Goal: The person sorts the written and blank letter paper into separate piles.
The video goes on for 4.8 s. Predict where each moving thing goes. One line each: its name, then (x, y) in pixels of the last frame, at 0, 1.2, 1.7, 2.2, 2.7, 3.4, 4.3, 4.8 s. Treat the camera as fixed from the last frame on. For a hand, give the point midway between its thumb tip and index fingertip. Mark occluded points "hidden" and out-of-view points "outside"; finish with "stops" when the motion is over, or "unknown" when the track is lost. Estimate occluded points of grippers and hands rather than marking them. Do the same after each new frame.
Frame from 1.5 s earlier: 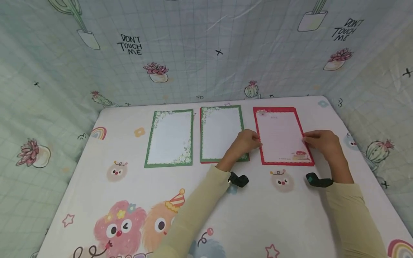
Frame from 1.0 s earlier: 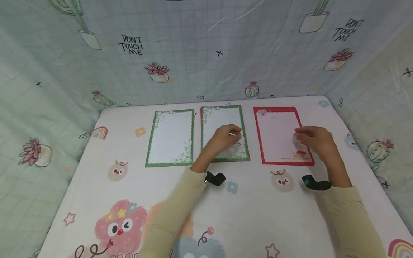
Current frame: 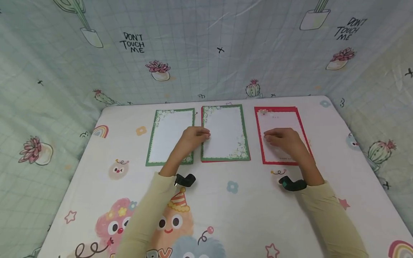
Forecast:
left hand: (208, 135) (200, 133) (200, 132) (199, 131) (204, 133) stops
right hand: (265, 136) (246, 134) stops

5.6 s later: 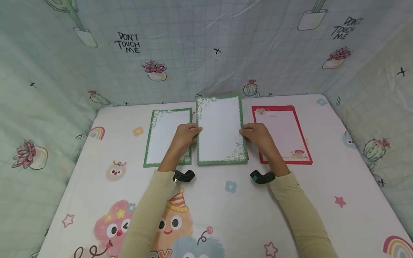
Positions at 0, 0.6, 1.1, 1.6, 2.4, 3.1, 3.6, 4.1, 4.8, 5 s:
green-bordered letter paper: (221, 130) (214, 127) (212, 127) (205, 127) (199, 128) (187, 128) (184, 129) (176, 132) (167, 134) (167, 135)
left hand: (197, 131) (190, 128) (188, 127) (184, 126) (175, 127) (162, 128) (159, 127) (154, 129) (146, 132) (146, 132)
right hand: (240, 130) (234, 127) (232, 129) (226, 126) (219, 126) (208, 128) (205, 129) (198, 131) (185, 131) (185, 132)

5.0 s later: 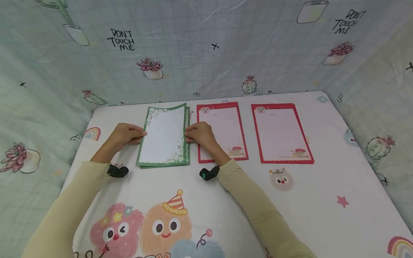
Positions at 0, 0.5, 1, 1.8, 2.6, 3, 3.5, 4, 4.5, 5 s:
left hand: (143, 132) (144, 133) (138, 136) (180, 135) (195, 132) (198, 130) (199, 129) (198, 130) (199, 131) (203, 132)
right hand: (183, 132) (185, 132) (193, 128) (240, 130) (242, 133) (242, 132) (242, 128) (239, 127) (242, 126) (246, 126)

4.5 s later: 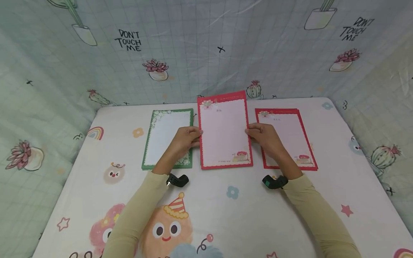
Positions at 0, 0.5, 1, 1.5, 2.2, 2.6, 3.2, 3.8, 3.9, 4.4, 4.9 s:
red-bordered letter paper: (224, 131) (228, 130) (233, 130) (244, 130) (255, 133) (258, 132) (269, 132) (279, 132) (280, 132) (287, 135) (288, 136)
red-bordered letter paper: (285, 138) (285, 138) (285, 138) (287, 133) (287, 127) (297, 130) (297, 130) (297, 130) (297, 130) (297, 130) (323, 140)
left hand: (202, 132) (206, 133) (211, 134) (221, 133) (231, 135) (233, 133) (245, 135) (255, 137) (257, 137) (265, 138) (264, 138)
right hand: (245, 129) (249, 129) (254, 128) (266, 129) (278, 131) (280, 131) (293, 131) (301, 128) (303, 128) (312, 130) (311, 134)

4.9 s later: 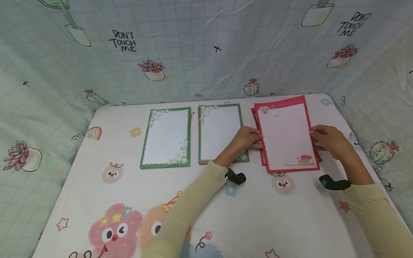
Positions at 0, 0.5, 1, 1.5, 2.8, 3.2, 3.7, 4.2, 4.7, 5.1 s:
left hand: (262, 137) (259, 134) (259, 131) (257, 128) (256, 130) (256, 131) (240, 125) (207, 125) (196, 129) (198, 129)
right hand: (309, 131) (309, 132) (309, 128) (307, 126) (308, 132) (306, 132) (298, 129) (268, 129) (247, 130) (246, 129)

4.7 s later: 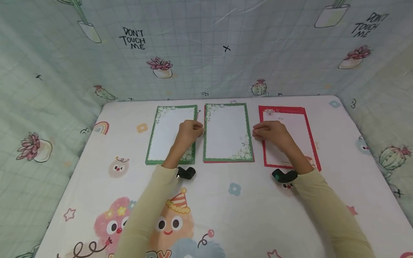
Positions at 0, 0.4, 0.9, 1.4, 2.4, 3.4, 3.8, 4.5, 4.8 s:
green-bordered letter paper: (228, 132) (228, 132) (230, 132) (230, 132) (221, 129) (202, 131) (198, 131) (189, 130) (186, 130)
left hand: (203, 128) (204, 128) (206, 128) (209, 125) (198, 124) (180, 127) (175, 128) (166, 129) (162, 128)
right hand: (253, 130) (252, 129) (251, 128) (249, 127) (241, 130) (222, 129) (218, 128) (210, 127) (207, 126)

